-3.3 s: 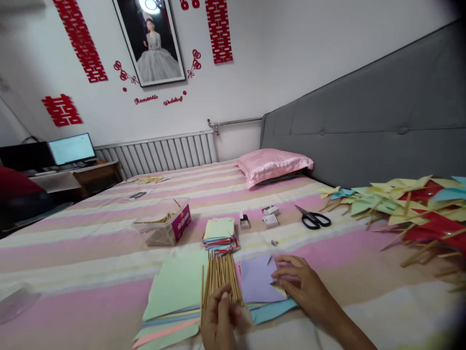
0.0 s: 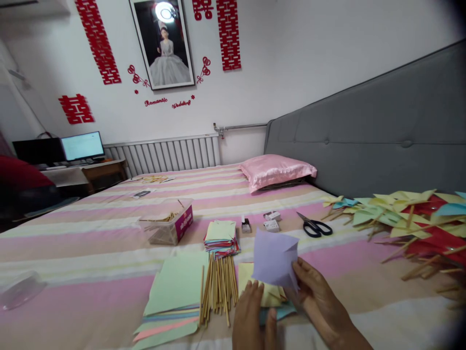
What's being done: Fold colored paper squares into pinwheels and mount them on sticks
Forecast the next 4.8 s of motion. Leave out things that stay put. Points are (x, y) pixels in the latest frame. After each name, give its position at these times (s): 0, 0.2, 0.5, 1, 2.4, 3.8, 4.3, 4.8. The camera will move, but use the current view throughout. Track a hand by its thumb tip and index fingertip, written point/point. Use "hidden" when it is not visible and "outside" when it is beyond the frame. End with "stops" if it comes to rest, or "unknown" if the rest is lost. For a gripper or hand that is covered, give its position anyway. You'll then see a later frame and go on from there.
purple paper square (pinwheel): (275, 260) (259, 280) (250, 284) (250, 292) (249, 294) (255, 312) (256, 316) (256, 317)
left hand: (265, 309)/(260, 285) (244, 303)/(256, 294) (239, 291)/(243, 285) (240, 288)/(245, 289) (236, 287)/(238, 276) (249, 305)/(256, 303) (254, 309)/(258, 307) (256, 307)/(255, 307)
right hand: (291, 261)/(287, 260) (277, 275)/(273, 275) (266, 291)/(262, 276) (267, 292)/(261, 286) (281, 311)/(261, 318) (261, 310)/(272, 317) (263, 312)/(273, 317) (263, 312)/(266, 311)

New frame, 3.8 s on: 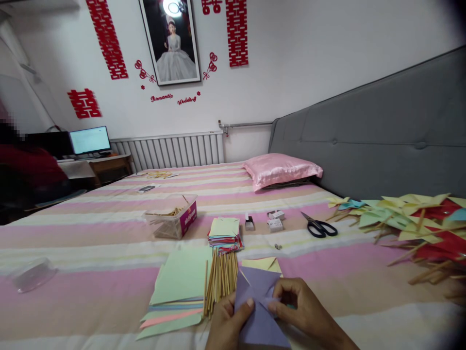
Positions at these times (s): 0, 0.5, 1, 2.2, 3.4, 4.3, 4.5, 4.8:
purple paper square (pinwheel): (260, 305) (261, 309) (260, 310) (238, 293) (243, 291) (245, 292) (246, 293) (258, 300)
left hand: (254, 299)/(261, 297) (259, 303)/(263, 301) (261, 301)/(259, 301) (233, 285)/(228, 281) (249, 289)/(244, 290) (246, 288)/(244, 285) (248, 288)/(243, 282) (251, 294)/(254, 294)
right hand: (266, 304)/(277, 311) (268, 306)/(278, 311) (267, 306)/(270, 305) (277, 284)/(272, 268) (254, 295)/(261, 307) (253, 289)/(263, 272) (252, 287)/(265, 262) (263, 285)/(266, 260)

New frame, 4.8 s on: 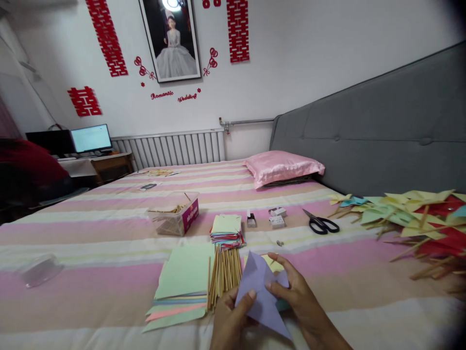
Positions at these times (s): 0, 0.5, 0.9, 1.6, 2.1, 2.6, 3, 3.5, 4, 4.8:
purple paper square (pinwheel): (261, 294) (266, 308) (262, 306) (234, 287) (238, 284) (244, 282) (246, 280) (246, 284) (253, 290) (254, 305)
left hand: (254, 288)/(256, 289) (266, 304)/(270, 306) (260, 298)/(260, 299) (233, 282)/(231, 281) (237, 281)/(236, 284) (245, 283)/(244, 288) (249, 283)/(246, 288) (248, 282)/(245, 282) (244, 285)/(248, 286) (252, 300)/(251, 306)
right hand: (266, 279)/(269, 255) (269, 305)/(262, 263) (265, 297)/(262, 258) (251, 321)/(238, 309) (245, 292)/(247, 306) (250, 284)/(252, 298) (250, 284)/(254, 298) (252, 283)/(264, 259) (257, 282)/(265, 259) (252, 300)/(255, 261)

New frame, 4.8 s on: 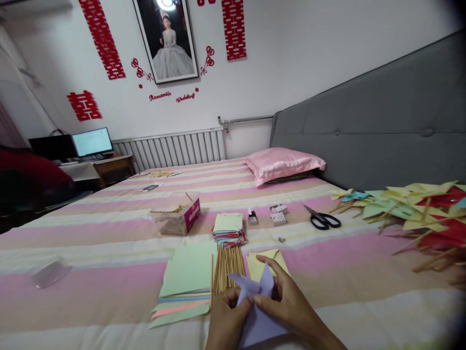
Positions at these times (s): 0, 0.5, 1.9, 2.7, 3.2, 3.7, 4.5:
purple paper square (pinwheel): (256, 299) (229, 281) (246, 276) (234, 280) (242, 286) (238, 289) (241, 287)
left hand: (254, 295)/(253, 301) (227, 280)/(224, 284) (246, 284)/(248, 288) (232, 281)/(233, 288) (237, 288)/(240, 297) (234, 290)/(237, 301) (237, 289)/(239, 294)
right hand: (254, 295)/(257, 258) (252, 312)/(239, 296) (249, 284)/(252, 299) (289, 254)/(284, 248) (282, 252)/(274, 237) (284, 251)/(279, 248) (287, 248)/(286, 246)

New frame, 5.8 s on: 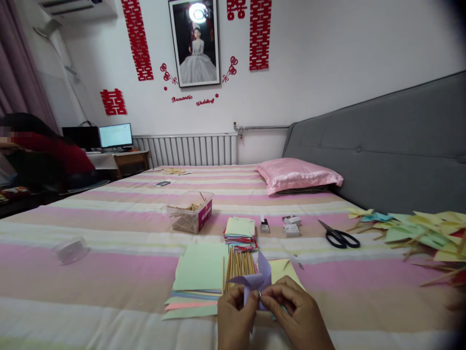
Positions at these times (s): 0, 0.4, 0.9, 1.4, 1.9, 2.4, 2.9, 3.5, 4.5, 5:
purple paper square (pinwheel): (256, 284) (260, 286) (267, 291) (270, 292) (282, 295) (299, 281) (298, 285) (297, 284) (307, 289) (309, 308)
wooden stick: hidden hidden hidden hidden hidden hidden hidden hidden (246, 310) (278, 310)
left hand: (256, 290)/(256, 302) (260, 292)/(260, 301) (264, 295)/(265, 299) (269, 295)/(270, 305) (268, 292)/(269, 306) (240, 285)/(244, 293) (247, 285)/(249, 294) (246, 289)/(251, 300) (231, 268)/(221, 268) (286, 303)/(283, 303)
right hand: (262, 293)/(261, 303) (265, 295)/(271, 297) (265, 295)/(259, 290) (269, 292)/(264, 291) (284, 293)/(281, 295) (300, 281)/(298, 278) (297, 283)/(292, 281) (296, 284)/(292, 282) (308, 286)/(305, 287) (319, 305)/(304, 305)

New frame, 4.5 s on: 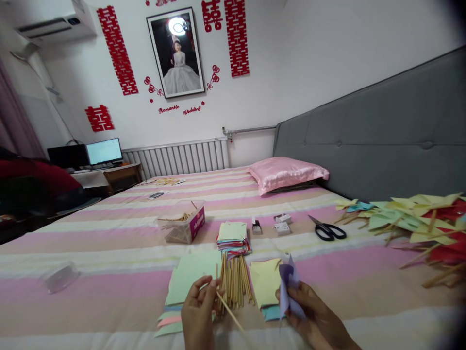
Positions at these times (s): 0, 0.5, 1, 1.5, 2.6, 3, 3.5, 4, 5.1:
purple paper square (pinwheel): (288, 290) (287, 308) (261, 321) (257, 331) (255, 333) (254, 332) (254, 333) (254, 332) (254, 338)
wooden stick: (234, 318) (261, 314) (232, 299) (244, 313) (245, 320) stops
left hand: (217, 278)/(210, 279) (268, 306)/(267, 307) (236, 297)/(242, 290) (247, 313)/(248, 321) (247, 322)/(253, 319) (247, 319)/(253, 316) (247, 319)/(253, 317) (247, 319)/(254, 318) (247, 325)/(253, 323)
right hand: (288, 286)/(287, 287) (293, 304)/(284, 306) (271, 311)/(267, 313) (267, 321)/(262, 323) (267, 319)/(263, 319) (268, 321)/(263, 319) (268, 320)/(263, 319) (271, 320)/(264, 320) (269, 325)/(265, 327)

